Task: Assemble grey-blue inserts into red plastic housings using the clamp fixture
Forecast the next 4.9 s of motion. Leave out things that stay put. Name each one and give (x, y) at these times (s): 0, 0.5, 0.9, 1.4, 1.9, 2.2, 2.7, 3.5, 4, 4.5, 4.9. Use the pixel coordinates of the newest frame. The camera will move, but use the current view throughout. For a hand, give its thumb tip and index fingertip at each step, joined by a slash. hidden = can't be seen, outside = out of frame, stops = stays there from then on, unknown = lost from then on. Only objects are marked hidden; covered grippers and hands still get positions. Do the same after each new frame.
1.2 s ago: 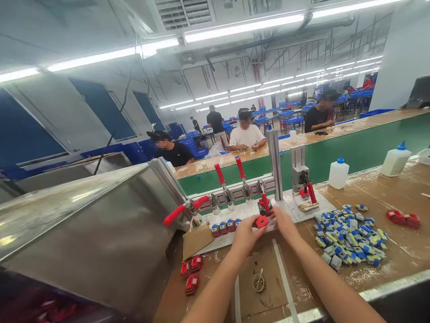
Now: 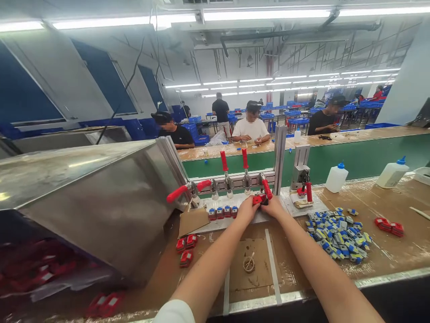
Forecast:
red housing with grey-blue insert: (257, 200) (261, 197) (261, 194) (263, 193) (265, 193) (261, 194) stops
red housing with grey-blue insert: (265, 199) (268, 237) (270, 237) (270, 237) (270, 237) (270, 237) (247, 217) (244, 213) stops
red plastic housing: (186, 258) (186, 258) (186, 258) (186, 258) (186, 258) (186, 258) (187, 256) (248, 232) (247, 235) stops
thin applicator stick: (250, 260) (250, 260) (250, 260) (250, 260) (250, 260) (250, 260) (250, 260) (250, 260) (248, 260) (254, 228) (254, 228)
left hand: (258, 205)/(258, 200) (262, 201)/(261, 194) (264, 198)/(264, 193) (264, 197)/(264, 192) (265, 197)/(264, 191) (262, 200)/(263, 192) (193, 256)/(186, 250) (247, 239)/(248, 231) (250, 241)/(251, 231) stops
right hand: (263, 207)/(263, 196) (272, 242)/(266, 228) (265, 185)/(265, 180) (261, 190)/(263, 194) (264, 197)/(263, 193) (263, 202)/(265, 199) (245, 221)/(244, 216) (271, 251)/(281, 261) (247, 258)/(256, 263) (256, 221)/(262, 233) (256, 222)/(262, 232)

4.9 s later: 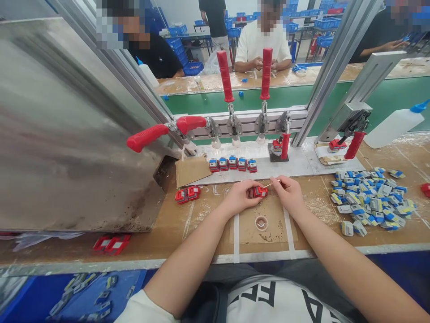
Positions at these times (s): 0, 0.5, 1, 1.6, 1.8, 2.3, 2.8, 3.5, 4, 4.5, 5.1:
red plastic housing: (258, 192) (260, 191) (258, 188) (259, 191) (259, 191) (258, 190) (256, 187) (297, 209) (355, 253) (375, 259) (362, 235)
grey-blue insert: hidden hidden hidden hidden hidden hidden hidden (346, 231) (388, 255) (387, 253) (368, 226)
thin applicator stick: (268, 186) (268, 189) (263, 219) (268, 189) (267, 188) (269, 191) (262, 219) stops
left hand: (260, 199)/(263, 190) (259, 198)/(264, 189) (258, 195)/(262, 186) (260, 197)/(263, 188) (259, 198)/(264, 189) (259, 196)/(264, 189) (260, 195)/(261, 183) (296, 222)/(292, 200) (352, 242)/(352, 240) (368, 241)/(371, 247) (373, 232)/(356, 217)
right hand: (272, 179)/(277, 191) (269, 185)/(276, 196) (263, 211)/(278, 220) (273, 184)/(281, 198) (271, 182)/(276, 195) (272, 183)/(281, 197) (260, 221)/(273, 221) (340, 229)/(341, 225) (387, 266)/(372, 245) (393, 263)/(366, 237) (356, 240)/(358, 205)

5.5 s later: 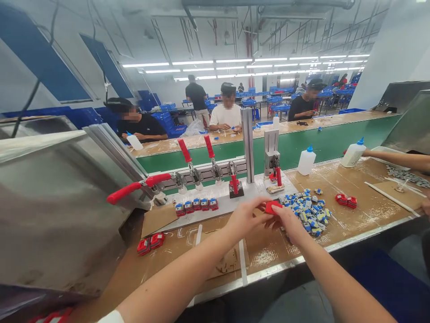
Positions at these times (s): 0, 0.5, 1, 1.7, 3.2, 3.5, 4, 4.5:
red housing with grey-blue insert: (232, 185) (232, 185) (232, 185) (232, 185) (232, 185) (232, 185) (234, 185) (231, 205)
red plastic housing: (272, 207) (268, 185) (270, 174) (272, 176) (266, 179) stops
red housing with grey-blue insert: (273, 177) (273, 177) (273, 177) hidden (252, 206) (217, 204) (214, 204) (212, 204)
red toggle clamp handle: (235, 185) (235, 185) (235, 185) (235, 185) (235, 185) (235, 185) (234, 181) (228, 175)
red toggle clamp handle: (279, 177) (279, 177) (284, 147) (284, 172) (272, 179) stops
left hand: (274, 220)/(274, 203) (271, 193)/(268, 185) (272, 180)/(270, 175) (276, 180)/(273, 175) (176, 233)/(179, 225) (201, 226)/(204, 217) (232, 199)/(237, 190) (232, 213)/(234, 197)
right hand: (272, 205)/(266, 217) (280, 177)/(281, 192) (288, 154)/(292, 146) (283, 170)/(284, 168) (252, 210)/(253, 203) (217, 205)/(219, 200) (225, 187)/(238, 183) (243, 191)/(247, 185)

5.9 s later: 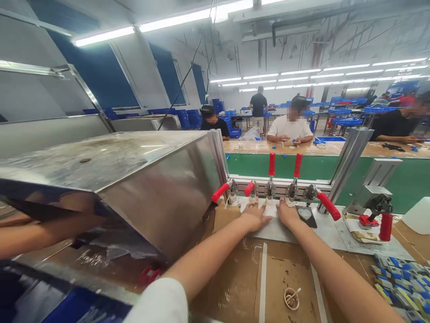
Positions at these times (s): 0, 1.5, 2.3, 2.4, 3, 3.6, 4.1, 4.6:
red plastic housing: hidden (282, 227) (281, 237) (286, 235) (281, 234) (286, 239) (286, 240) (288, 245)
pair of red plastic housings: outside outside outside outside outside (338, 270) (325, 255) (325, 255)
thin applicator stick: (294, 294) (295, 290) (294, 281) (302, 287) (294, 287) (294, 287) (294, 288) (298, 294)
left hand: (269, 217)/(264, 205) (281, 217)/(285, 221) (292, 239)/(287, 236) (292, 240)/(289, 238) (290, 237)/(286, 234) (294, 245)/(291, 238) (297, 251)/(293, 238) (293, 256)/(294, 244)

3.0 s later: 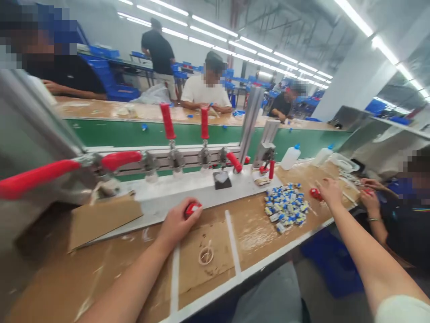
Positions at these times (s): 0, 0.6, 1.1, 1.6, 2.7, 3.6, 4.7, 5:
red plastic housing: (192, 209) (198, 212) (198, 213) (202, 216) (200, 221) stops
red plastic housing: hidden hidden hidden hidden (172, 236) (189, 238) (193, 242) (193, 241)
pair of red plastic housings: (316, 194) (245, 216) (237, 209) stops
thin applicator stick: (207, 250) (207, 250) (207, 252) (209, 256) (209, 256) (210, 255) (203, 231) (201, 238)
left hand: (202, 208)/(200, 207) (207, 214)/(205, 209) (210, 218)/(207, 208) (208, 224)/(209, 213) (191, 236)/(182, 225) (195, 250)/(193, 228) (202, 252)/(197, 227) (202, 250)/(197, 229)
right hand: (317, 181)/(321, 182) (246, 211)/(248, 207) (203, 257)/(218, 253) (209, 247)/(226, 244) (207, 253)/(224, 253) (207, 253)/(225, 251) (206, 225)/(221, 231) (202, 232)/(217, 237)

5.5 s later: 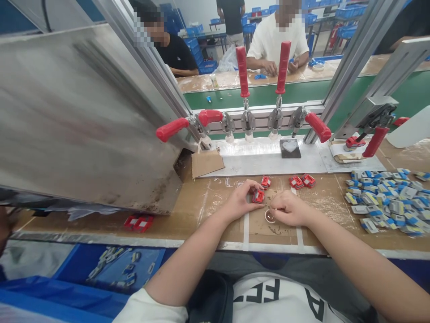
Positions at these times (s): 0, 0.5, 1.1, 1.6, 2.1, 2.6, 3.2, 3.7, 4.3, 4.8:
red plastic housing: (265, 182) (265, 182) (265, 182) (265, 182) (269, 183) (272, 187) stops
red plastic housing: (258, 196) (258, 198) (260, 197) (243, 187) hidden hidden hidden hidden hidden hidden
thin applicator stick: (272, 211) (266, 193) (264, 197) (272, 211) (276, 208) (279, 183) (279, 187) (277, 198) (276, 186) (277, 193)
left hand: (265, 206)/(260, 190) (265, 208)/(261, 192) (265, 207)/(261, 192) (250, 195)/(246, 182) (271, 188)/(268, 183) (272, 192)/(270, 186) stops
right hand: (272, 211)/(285, 215) (271, 188)/(284, 198) (267, 194)/(281, 203) (271, 209)/(287, 213) (277, 198)/(294, 205) (279, 179)/(291, 190) (283, 184)/(298, 195) (277, 193)/(293, 202) (278, 182)/(293, 193) (280, 190)/(294, 201)

